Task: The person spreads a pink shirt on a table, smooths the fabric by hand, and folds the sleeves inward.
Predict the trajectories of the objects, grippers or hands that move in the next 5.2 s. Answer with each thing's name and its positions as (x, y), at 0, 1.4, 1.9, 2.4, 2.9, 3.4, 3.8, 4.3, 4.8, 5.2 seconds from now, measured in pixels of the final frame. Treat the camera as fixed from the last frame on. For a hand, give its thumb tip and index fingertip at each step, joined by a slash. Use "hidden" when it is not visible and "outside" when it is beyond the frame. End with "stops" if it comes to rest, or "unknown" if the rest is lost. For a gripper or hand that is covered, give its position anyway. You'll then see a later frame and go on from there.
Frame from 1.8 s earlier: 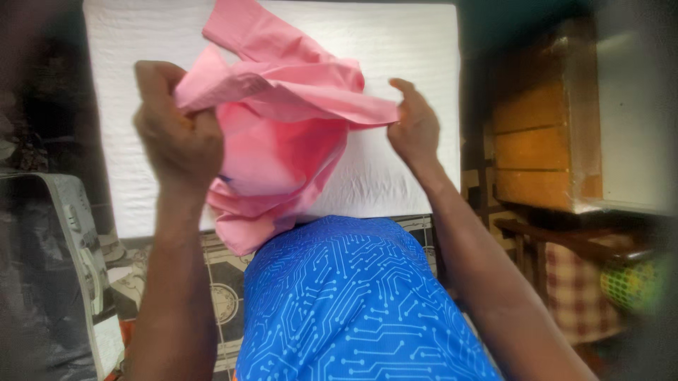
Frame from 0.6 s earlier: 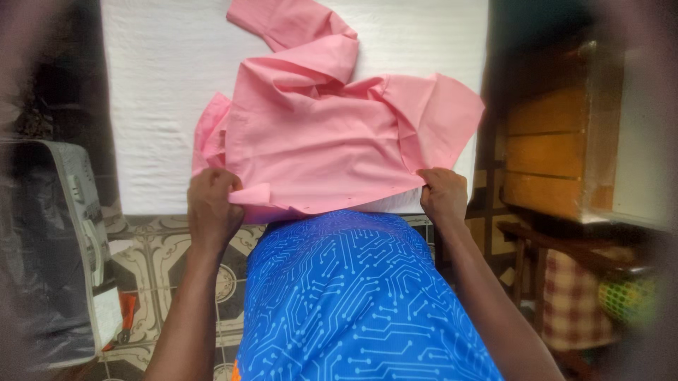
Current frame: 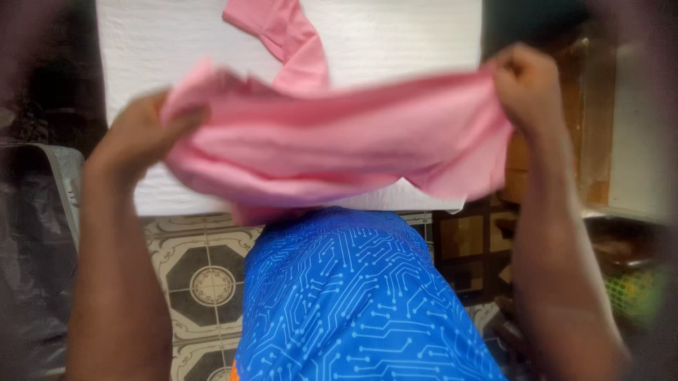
pink long-sleeved shirt: (334, 135) (333, 119) (318, 120) (318, 123) (315, 129) (322, 131) (322, 133) (317, 134) (318, 138) (338, 141)
left hand: (200, 113)/(195, 111) (306, 168)/(291, 114) (278, 168)/(260, 112) (283, 138)/(265, 125) (226, 101)/(222, 106) (301, 141)/(277, 113) (315, 162)/(306, 142) (207, 88)/(218, 94) (190, 93)/(205, 101) (195, 107)/(204, 110)
right hand: (503, 74)/(491, 71) (368, 184)/(395, 118) (402, 169)/(435, 118) (390, 141)/(395, 165) (465, 126)/(451, 115) (460, 127)/(461, 131) (464, 126)/(464, 117) (466, 113)/(456, 109) (477, 106)/(464, 94) (520, 122)/(513, 111)

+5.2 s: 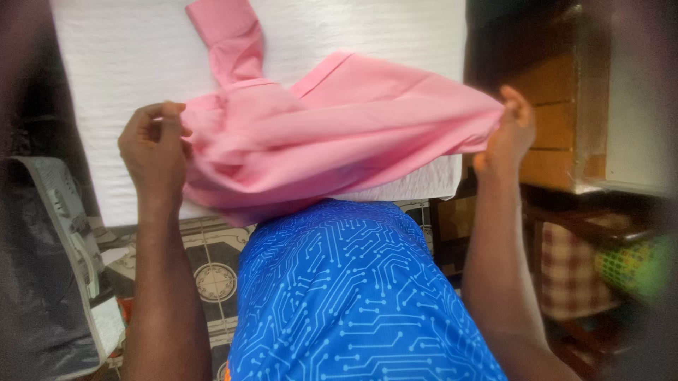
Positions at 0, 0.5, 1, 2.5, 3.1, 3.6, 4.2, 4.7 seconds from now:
pink long-sleeved shirt: (323, 132) (322, 130) (313, 123) outside (308, 79) (316, 85) stops
left hand: (170, 107)/(181, 110) (243, 148)/(203, 134) (197, 112)/(200, 119) (72, 21)/outside (236, 190)/(233, 173) (269, 197)/(272, 184) (266, 201)/(272, 185) (263, 195)/(268, 179)
right hand: (512, 100)/(505, 88) (436, 131)/(435, 125) (338, 159)/(338, 144) outside (383, 177)/(382, 156) (353, 183)/(361, 147) (369, 194)/(362, 178) (362, 190)/(360, 174)

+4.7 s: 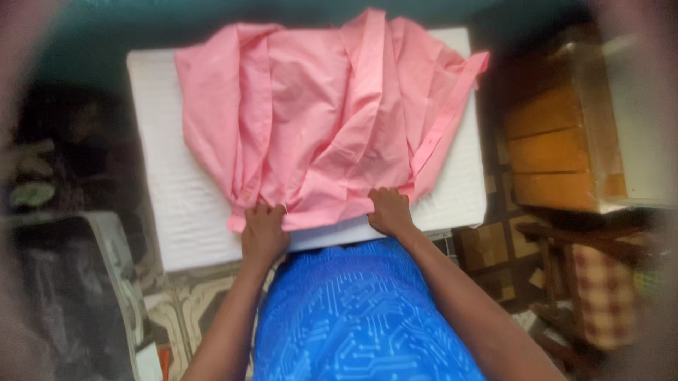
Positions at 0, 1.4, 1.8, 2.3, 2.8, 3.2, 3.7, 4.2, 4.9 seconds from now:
pink long-sleeved shirt: (323, 122) (322, 118) (316, 83) (333, 111) (329, 107) (351, 114) (361, 106) (349, 112) (333, 132)
left hand: (279, 228)/(283, 212) (241, 186)/(229, 178) (113, 109)/(115, 134) (259, 215)/(262, 209) (323, 190)/(315, 176) (265, 163)/(266, 161) (227, 70)/(221, 71) (188, 37)/(193, 51) (196, 73)/(172, 68)
right hand: (374, 213)/(370, 199) (415, 179)/(402, 163) (504, 37)/(501, 36) (435, 181)/(455, 153) (341, 189)/(323, 165) (414, 196)/(391, 169) (512, 80)/(511, 81) (522, 73)/(513, 80) (398, 132)/(378, 141)

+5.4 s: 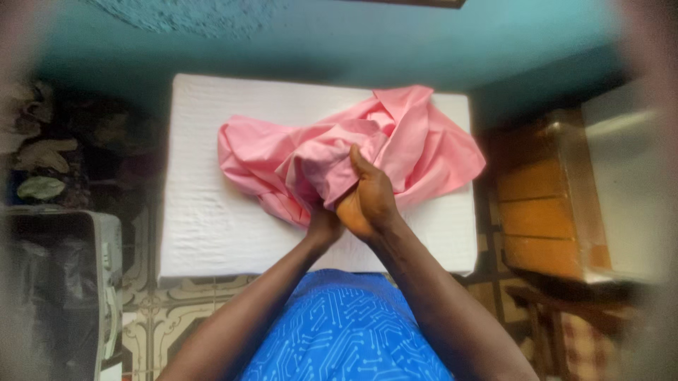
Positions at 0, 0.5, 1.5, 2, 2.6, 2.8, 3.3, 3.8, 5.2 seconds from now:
pink long-sleeved shirt: (344, 153) (321, 41) (293, 143) (297, 141) (291, 147) (289, 144) (292, 150) (291, 141) (289, 145)
left hand: (353, 199)/(346, 176) outside (332, 231)/(325, 182) (316, 193)/(320, 176) (331, 181)/(335, 166) (322, 178)/(325, 158) (330, 204)/(335, 193) (341, 157)/(344, 145) (335, 177)/(335, 167)
right hand: (359, 148)/(338, 140) (554, 17)/(527, 8) (370, 193)/(361, 195) (375, 202)/(391, 194) (361, 180)/(368, 160) (365, 193)/(366, 177) (366, 220)/(366, 189) (358, 154)/(362, 140) (356, 177)/(356, 164)

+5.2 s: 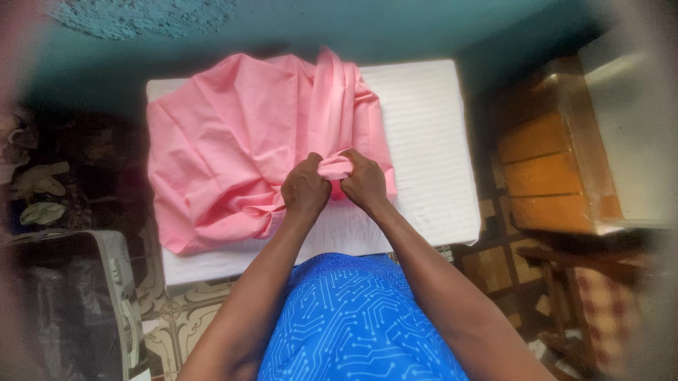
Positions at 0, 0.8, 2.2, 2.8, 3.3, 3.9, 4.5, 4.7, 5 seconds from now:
right hand: (344, 171)/(342, 157) (343, 173)/(341, 160) (341, 169)/(343, 162) (334, 175)/(340, 161) (341, 171)/(349, 160) (350, 170)/(354, 159) (348, 170)/(349, 159) (341, 173)/(342, 161) (344, 176)/(348, 171)

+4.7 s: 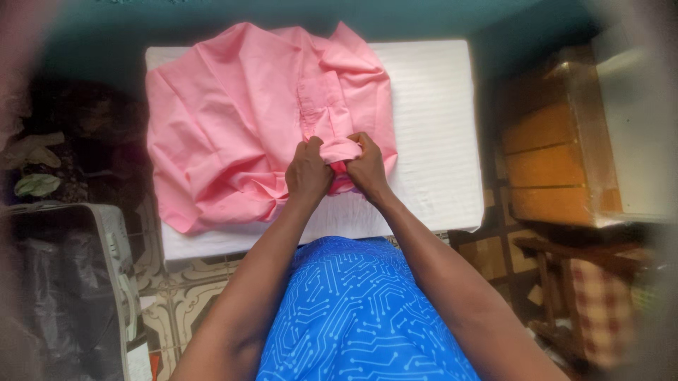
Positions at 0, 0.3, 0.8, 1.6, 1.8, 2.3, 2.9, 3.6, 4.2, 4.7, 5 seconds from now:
left hand: (322, 161)/(321, 143) (326, 157)/(325, 142) (321, 159)/(316, 150) (317, 154)/(313, 140) (328, 158)/(323, 140) (320, 147)/(311, 137) (318, 155)/(314, 140) (322, 162)/(321, 149) (331, 145)/(335, 139) (323, 142)/(330, 136) (329, 145)/(336, 147)
right hand: (345, 155)/(346, 142) (348, 158)/(352, 154) (339, 155)/(345, 147) (341, 162)/(341, 150) (356, 160)/(356, 149) (332, 162)/(337, 152) (347, 153)/(340, 140) (356, 156)/(349, 141) (356, 151)/(356, 142) (346, 147)/(337, 128) (360, 137)/(352, 117)

